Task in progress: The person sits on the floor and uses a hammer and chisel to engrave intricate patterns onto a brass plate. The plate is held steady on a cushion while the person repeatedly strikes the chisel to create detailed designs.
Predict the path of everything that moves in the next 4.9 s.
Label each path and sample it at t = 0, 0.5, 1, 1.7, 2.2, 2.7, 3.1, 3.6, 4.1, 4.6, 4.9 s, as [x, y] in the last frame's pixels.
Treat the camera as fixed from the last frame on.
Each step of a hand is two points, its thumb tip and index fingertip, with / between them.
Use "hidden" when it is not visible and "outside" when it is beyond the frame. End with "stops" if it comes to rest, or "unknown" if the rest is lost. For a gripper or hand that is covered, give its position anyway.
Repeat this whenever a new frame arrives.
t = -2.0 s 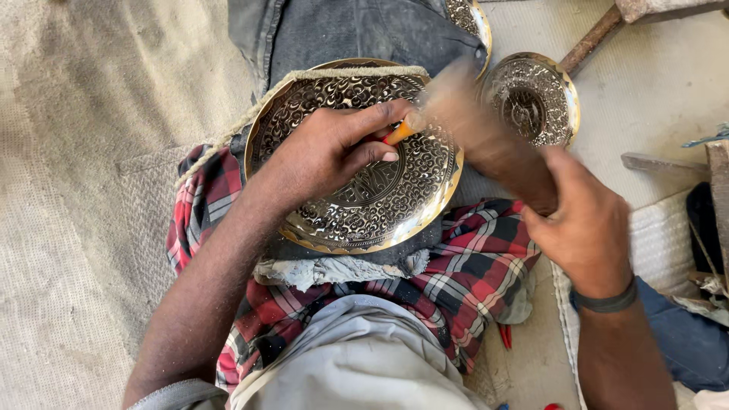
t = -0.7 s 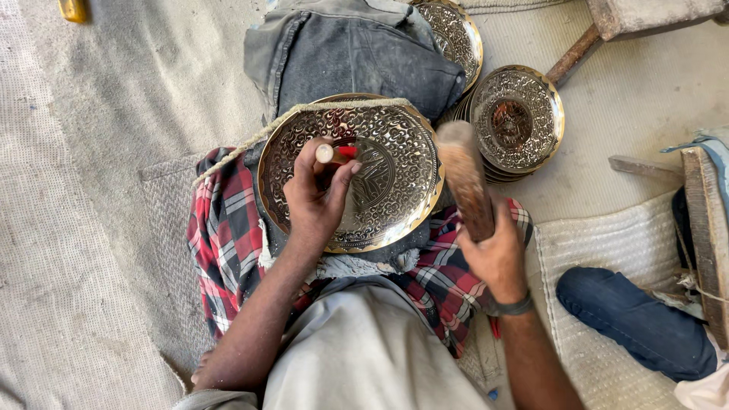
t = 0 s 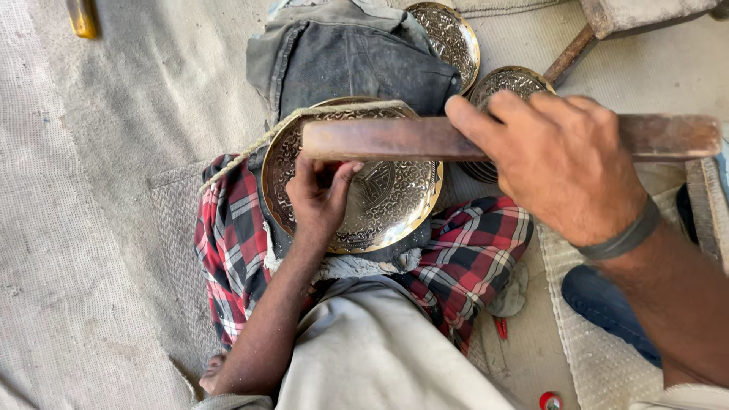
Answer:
wooden mallet stick: [501, 138] [438, 125] [499, 154] [501, 150] [498, 150] [485, 155] [460, 156] [478, 151] [499, 155] [470, 149] [489, 161]
orange and red chisel: [330, 165] [338, 148] hidden hidden [336, 166] [339, 166] [340, 160] [341, 153] [343, 152] [344, 151] hidden
left hand: [357, 155]/[325, 132] [354, 155]/[334, 141] [356, 162]/[338, 150] [357, 154]/[340, 142] [360, 160]/[341, 130] [364, 162]/[348, 136] [364, 163]/[350, 143] [360, 159]/[333, 128] [362, 163]/[341, 132] [363, 160]/[346, 132] [363, 158]/[347, 121]
right hand: [495, 120]/[455, 91] [472, 161]/[464, 107] [503, 137]/[468, 105] [506, 140]/[472, 103] [508, 134]/[475, 102] [489, 163]/[474, 115] [486, 186]/[476, 126] [493, 172]/[480, 113] [506, 153]/[474, 114] [493, 178]/[485, 116] [502, 186]/[490, 125]

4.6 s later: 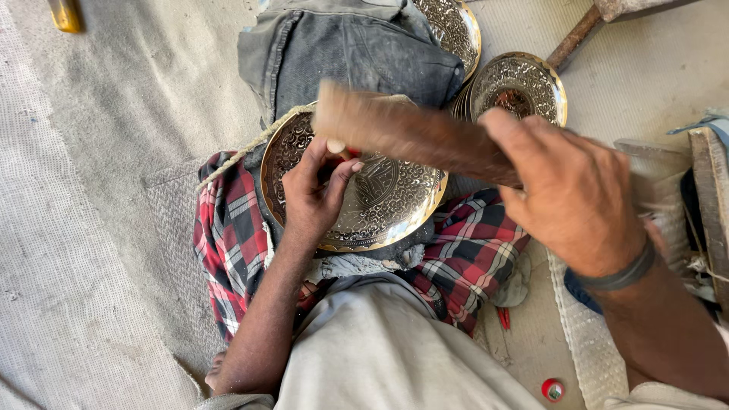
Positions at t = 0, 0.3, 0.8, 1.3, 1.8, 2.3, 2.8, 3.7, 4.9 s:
wooden mallet stick: [473, 149] [492, 160] [490, 164] [466, 158] [482, 132] [487, 153] [504, 120] [479, 171] [493, 151]
orange and red chisel: [343, 151] hidden hidden hidden [353, 149] [353, 155] [357, 151] [381, 136] [382, 137]
left hand: [362, 160]/[344, 132] [362, 158]/[345, 120] [365, 156]/[347, 116] [372, 157]/[355, 112] [363, 168]/[349, 128] [365, 169]/[350, 130] [362, 172]/[350, 131] [386, 159]/[385, 111] [388, 156]/[386, 109]
right hand: [496, 177]/[489, 115] [506, 185]/[493, 124] [504, 188]/[497, 127] [495, 185]/[487, 123] [499, 179]/[512, 112] [520, 187]/[510, 133] [506, 158]/[516, 102] [477, 214]/[507, 168] [521, 195]/[532, 140]

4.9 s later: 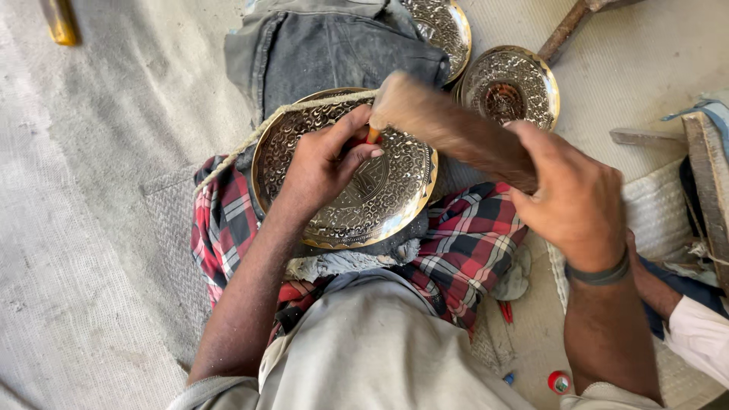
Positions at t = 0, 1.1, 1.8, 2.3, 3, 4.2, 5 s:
wooden mallet stick: [484, 146] [496, 163] [480, 143] [541, 131] [523, 135] [585, 131] [479, 154]
orange and red chisel: [372, 134] [378, 136] [383, 133] [386, 134] [386, 135] [387, 141] [363, 136]
left hand: [379, 153]/[375, 106] [381, 155]/[379, 108] [383, 156]/[387, 108] [387, 157]/[393, 110] [384, 157]/[394, 115] [382, 163]/[394, 119] [364, 154]/[367, 120]
right hand: [515, 190]/[522, 133] [512, 194]/[518, 140] [493, 188]/[512, 134] [492, 179]/[518, 144] [488, 183]/[509, 148] [497, 178]/[536, 137] [470, 208]/[493, 162]

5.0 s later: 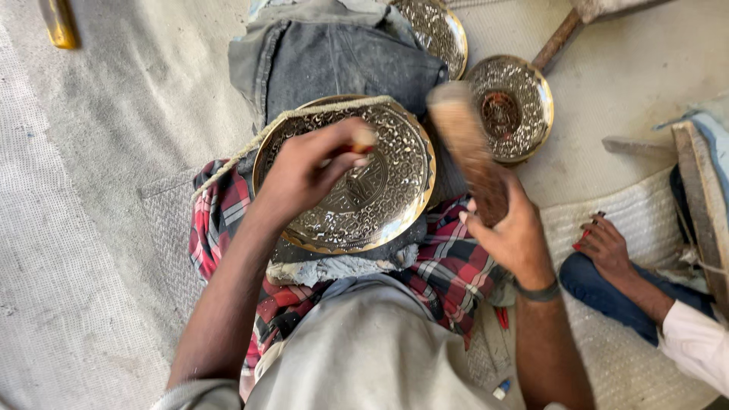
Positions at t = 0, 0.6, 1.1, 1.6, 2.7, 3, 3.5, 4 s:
wooden mallet stick: [474, 162] [462, 211] [482, 200] [466, 174] [512, 181] [477, 171] [527, 159] [478, 161]
orange and red chisel: [361, 143] [299, 147] [400, 143] [409, 144] [398, 141] [400, 141] [394, 141] [394, 142]
left hand: [363, 161]/[365, 128] [325, 161]/[295, 125] [391, 157]/[422, 122] [398, 158]/[428, 128] [389, 158]/[415, 124] [388, 160]/[414, 121] [385, 160]/[413, 122] [383, 162]/[404, 125]
right hand: [466, 214]/[488, 169] [432, 243]/[456, 216] [444, 232]/[465, 207] [463, 211]/[484, 183] [461, 210]/[478, 197] [469, 208]/[485, 183] [469, 197]/[492, 180] [481, 200]/[499, 169]

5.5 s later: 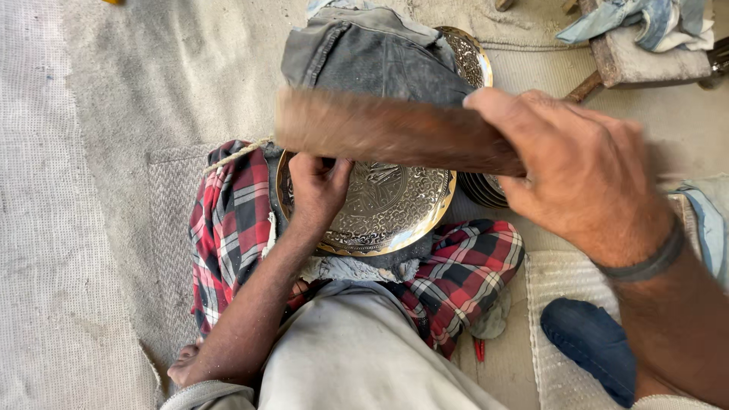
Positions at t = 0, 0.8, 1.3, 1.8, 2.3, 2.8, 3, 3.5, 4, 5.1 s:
wooden mallet stick: [456, 139] [472, 122] [523, 148] [493, 125] [509, 171] [482, 151] [481, 148] [471, 145] [539, 93] [534, 117]
orange and red chisel: hidden [352, 133] [363, 136] [365, 137] [370, 140] [340, 145] [359, 144] [370, 153] [375, 149] [376, 144]
left hand: [362, 141]/[342, 125] [372, 148]/[354, 114] [375, 148]/[360, 109] [381, 155]/[369, 115] [372, 155]/[363, 124] [361, 160]/[335, 126] [372, 165]/[351, 128] [377, 172]/[366, 131] [380, 173]/[371, 129] [382, 170]/[373, 124]
right hand: [479, 172]/[463, 97] [508, 177]/[509, 105] [537, 162]/[522, 106] [506, 180]/[526, 109] [529, 201]/[528, 138] [485, 201]/[510, 146] [484, 200]/[507, 148] [484, 191]/[499, 138] [499, 148]/[528, 97] [512, 164]/[536, 114]

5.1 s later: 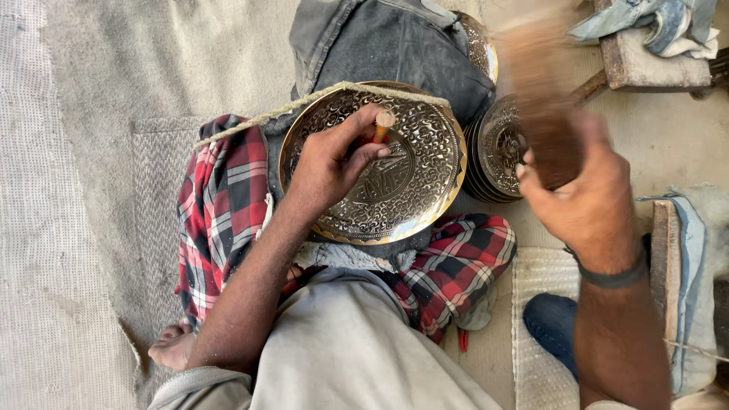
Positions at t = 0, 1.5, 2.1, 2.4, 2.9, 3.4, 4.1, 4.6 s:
wooden mallet stick: [547, 114] [509, 148] [552, 92] [526, 154] [517, 164] [488, 107] [501, 128] [505, 158]
orange and red chisel: [380, 129] [379, 131] [374, 130] [372, 139] [368, 137] [366, 129] [391, 130] [388, 129]
left hand: [384, 156]/[379, 107] [382, 153]/[378, 105] [379, 153]/[369, 108] [377, 152]/[367, 103] [374, 151]/[366, 109] [375, 149]/[363, 106] [390, 153]/[393, 106] [389, 150]/[394, 103]
right hand: [519, 160]/[550, 111] [528, 173]/[534, 122] [512, 149]/[539, 94] [541, 164]/[524, 111] [529, 186]/[517, 119] [514, 144]/[519, 88] [512, 174]/[533, 116] [519, 184]/[524, 135]

